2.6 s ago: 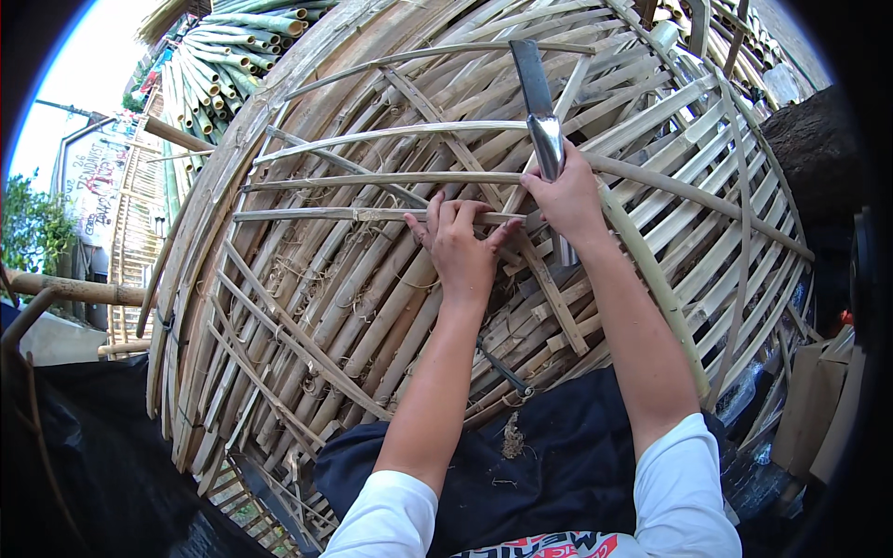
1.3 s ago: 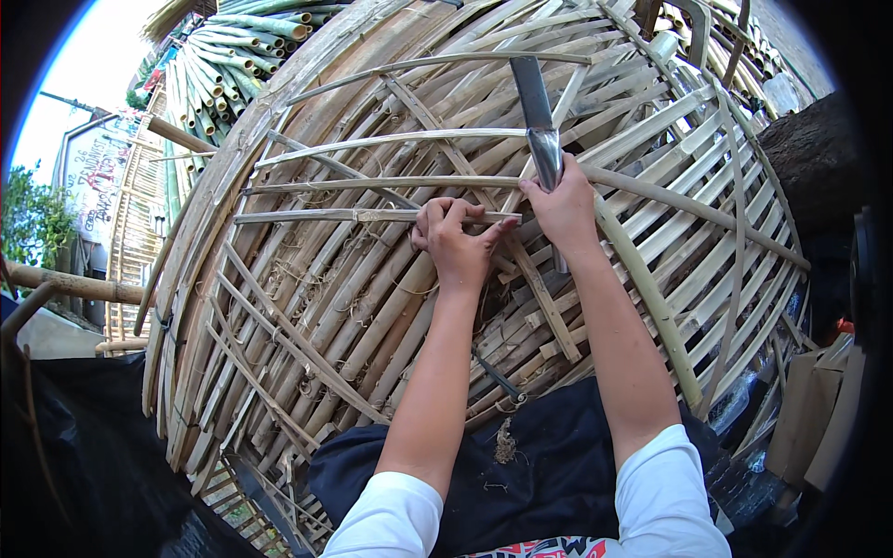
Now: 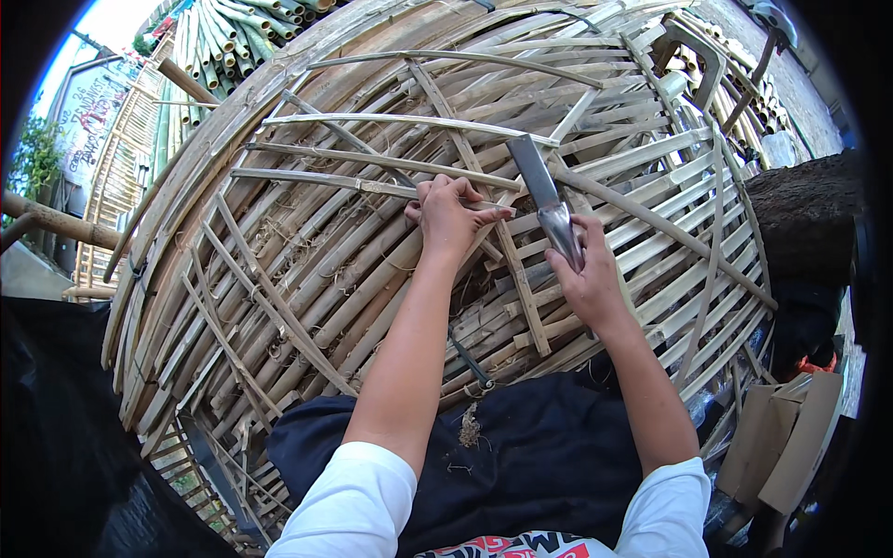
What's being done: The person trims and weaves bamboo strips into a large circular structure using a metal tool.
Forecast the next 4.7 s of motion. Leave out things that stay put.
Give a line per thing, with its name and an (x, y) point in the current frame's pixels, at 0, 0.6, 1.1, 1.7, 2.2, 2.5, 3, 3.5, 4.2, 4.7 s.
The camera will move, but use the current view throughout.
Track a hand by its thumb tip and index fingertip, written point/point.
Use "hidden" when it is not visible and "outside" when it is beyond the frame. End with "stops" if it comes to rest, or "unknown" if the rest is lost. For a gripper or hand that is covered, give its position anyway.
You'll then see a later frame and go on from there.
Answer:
metal cleaver knife: (547, 204) (534, 252) (526, 252) (530, 240) (524, 247) (535, 245) (525, 246) (509, 248) (511, 241) (516, 243)
left hand: (513, 218)/(473, 207) (493, 212)/(478, 204) (486, 209)/(474, 201) (501, 213)/(476, 203) (496, 210)/(479, 201) (503, 209)/(483, 200) (488, 208)/(475, 198) (489, 209)/(460, 199) (486, 216)/(469, 193) (478, 203)/(467, 196)
right hand: (556, 249)/(574, 219) (550, 298)/(551, 264) (539, 301)/(543, 263) (545, 289)/(549, 253) (539, 295)/(546, 266) (543, 296)/(552, 270) (539, 297)/(544, 267) (525, 298)/(530, 268) (526, 294)/(530, 258) (530, 289)/(533, 260)

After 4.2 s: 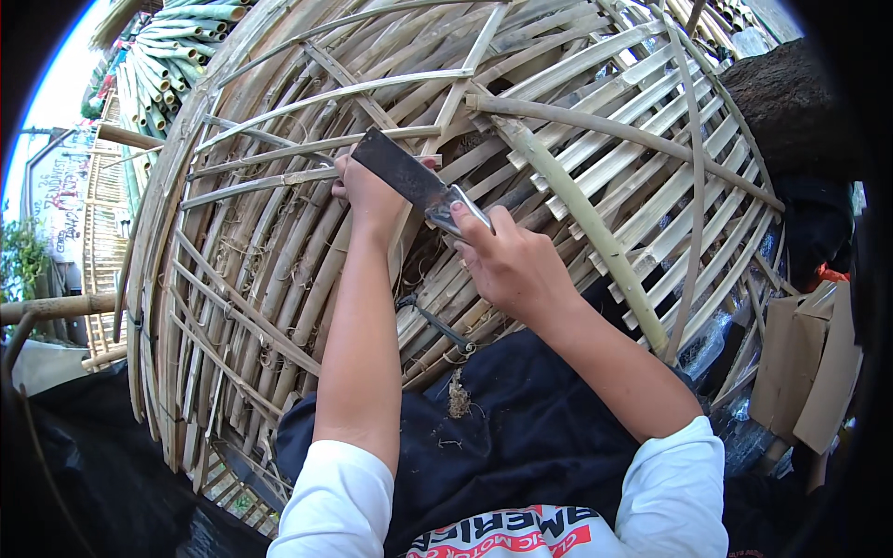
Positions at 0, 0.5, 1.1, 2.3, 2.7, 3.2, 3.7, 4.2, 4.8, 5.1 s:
metal cleaver knife: (430, 194) (443, 194) (424, 200) (475, 180) (471, 178) (473, 175) (468, 172) (489, 167) (498, 163) (486, 173)
left hand: (420, 172)/(396, 155) (408, 161)/(393, 158) (406, 168)/(391, 164) (451, 158)/(414, 154) (444, 156)/(407, 153) (447, 153)/(405, 151) (451, 150)/(414, 143) (456, 157)/(412, 146) (447, 156)/(406, 81) (446, 179)/(420, 87)
right hand: (465, 247)/(457, 206) (473, 240)/(466, 207) (458, 246)/(460, 219) (498, 237)/(490, 202) (511, 227)/(494, 195) (508, 224)/(495, 195) (501, 221)/(496, 194) (510, 230)/(516, 190) (524, 224)/(529, 187) (515, 228)/(517, 187)

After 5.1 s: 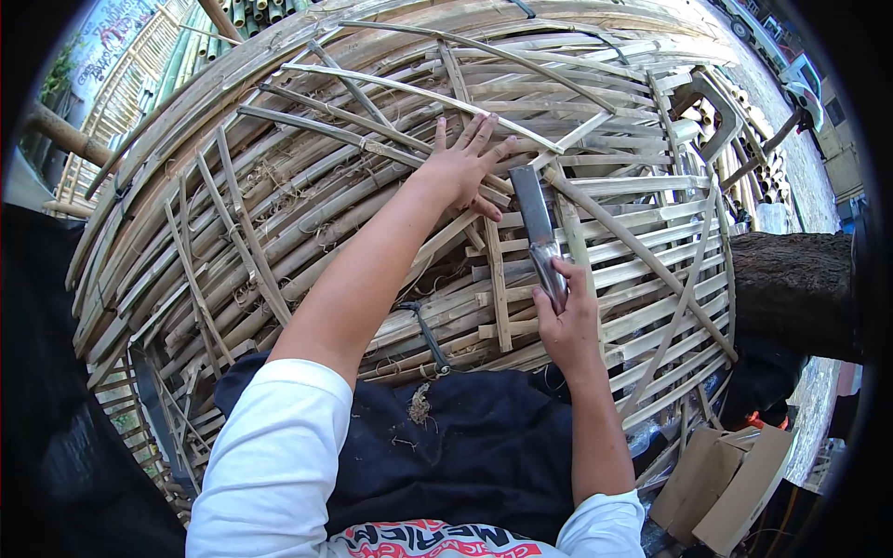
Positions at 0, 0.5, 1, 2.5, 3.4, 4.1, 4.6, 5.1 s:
metal cleaver knife: (540, 239) (542, 236) (530, 237) (556, 230) (550, 233) (555, 235) (532, 231) (545, 232)
left hand: (494, 224)/(514, 142) (427, 199)/(444, 181) (428, 190)/(444, 172) (446, 187)/(448, 167) (440, 190)/(450, 163) (440, 189)/(456, 159) (450, 188)/(461, 167) (442, 191)/(462, 161)
right hand: (541, 290)/(558, 261) (538, 284)/(565, 255) (527, 284)/(553, 253) (560, 278)/(580, 245) (553, 282)/(574, 251) (553, 281)/(575, 251) (535, 280)/(546, 253) (544, 279)/(559, 252)

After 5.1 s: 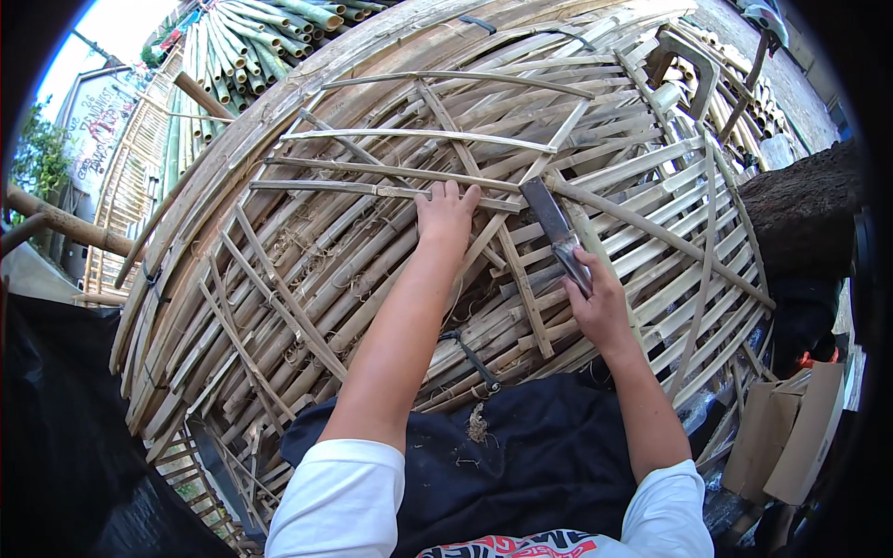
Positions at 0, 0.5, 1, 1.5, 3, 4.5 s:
metal cleaver knife: (560, 237) (554, 241) (552, 235) (534, 231) (557, 234) (563, 222)
thin grayish bamboo strip with a node: (382, 191) (384, 191) (384, 190) (390, 187) (399, 175) (397, 180)
left hand: (457, 221)/(468, 188) (458, 219)/(469, 190) (463, 215)/(474, 192) (470, 217)/(483, 190) (480, 217)/(493, 184) (481, 228)/(488, 183)
right hand: (569, 281)/(577, 252) (568, 282)/(573, 253) (563, 281)/(571, 256) (553, 277)/(555, 252) (562, 277)/(563, 254) (568, 271)/(578, 242)

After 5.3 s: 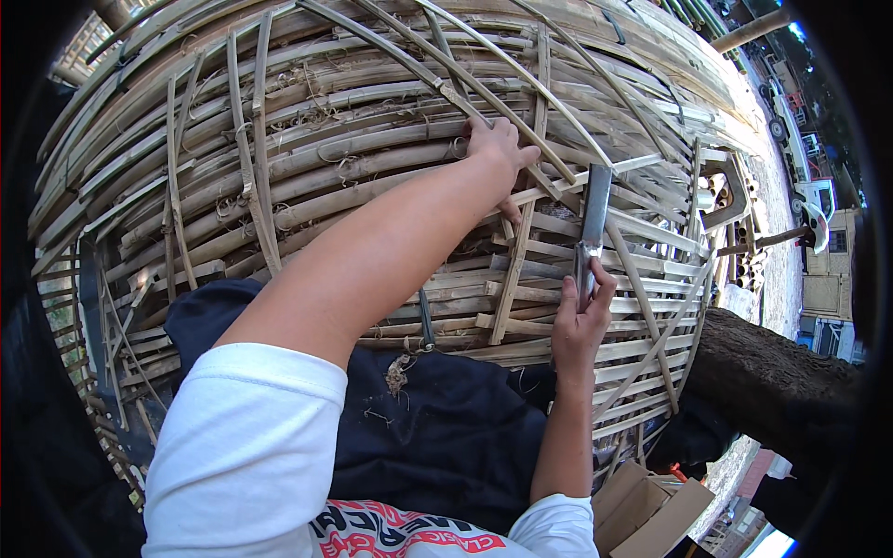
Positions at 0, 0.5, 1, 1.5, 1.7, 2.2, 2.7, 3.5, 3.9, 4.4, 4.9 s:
metal cleaver knife: (592, 239) (589, 239) (587, 241) (577, 240) (574, 242) (570, 242) (575, 244) (572, 244) (583, 246) (606, 251) (590, 246)
right hand: (571, 279)/(590, 260) (568, 280)/(588, 258) (567, 280)/(587, 261) (563, 278)/(581, 260) (562, 279)/(580, 261) (557, 281)/(575, 265) (561, 282)/(580, 269) (557, 283)/(577, 272) (564, 284)/(586, 272) (583, 284)/(603, 279) (571, 282)/(592, 275)

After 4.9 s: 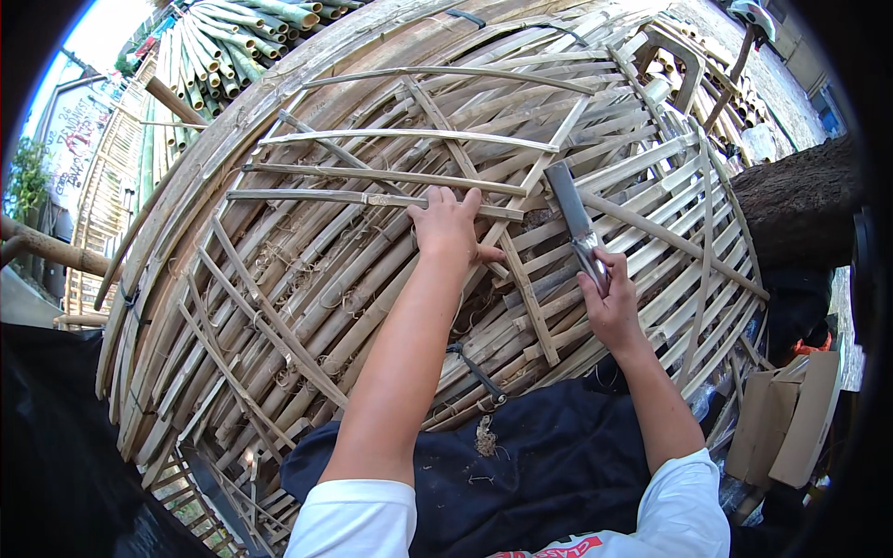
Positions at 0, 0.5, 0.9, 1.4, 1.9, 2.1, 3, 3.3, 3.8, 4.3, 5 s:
metal cleaver knife: (580, 230) (538, 251) (551, 237) (549, 239) (552, 241) (552, 246) (552, 241) (555, 235) (583, 226) (559, 230) (577, 220)
thin grayish bamboo strip with a node: (373, 199) (373, 198) (383, 189) stops
right hand: (584, 273)/(599, 253) (554, 296)/(559, 267) (571, 287)/(569, 262) (567, 279)/(565, 259) (563, 282)/(562, 255) (564, 287)/(565, 265) (562, 278)/(563, 251) (566, 273)/(569, 249) (575, 286)/(583, 256) (565, 279)/(568, 249) (574, 277)/(589, 238)

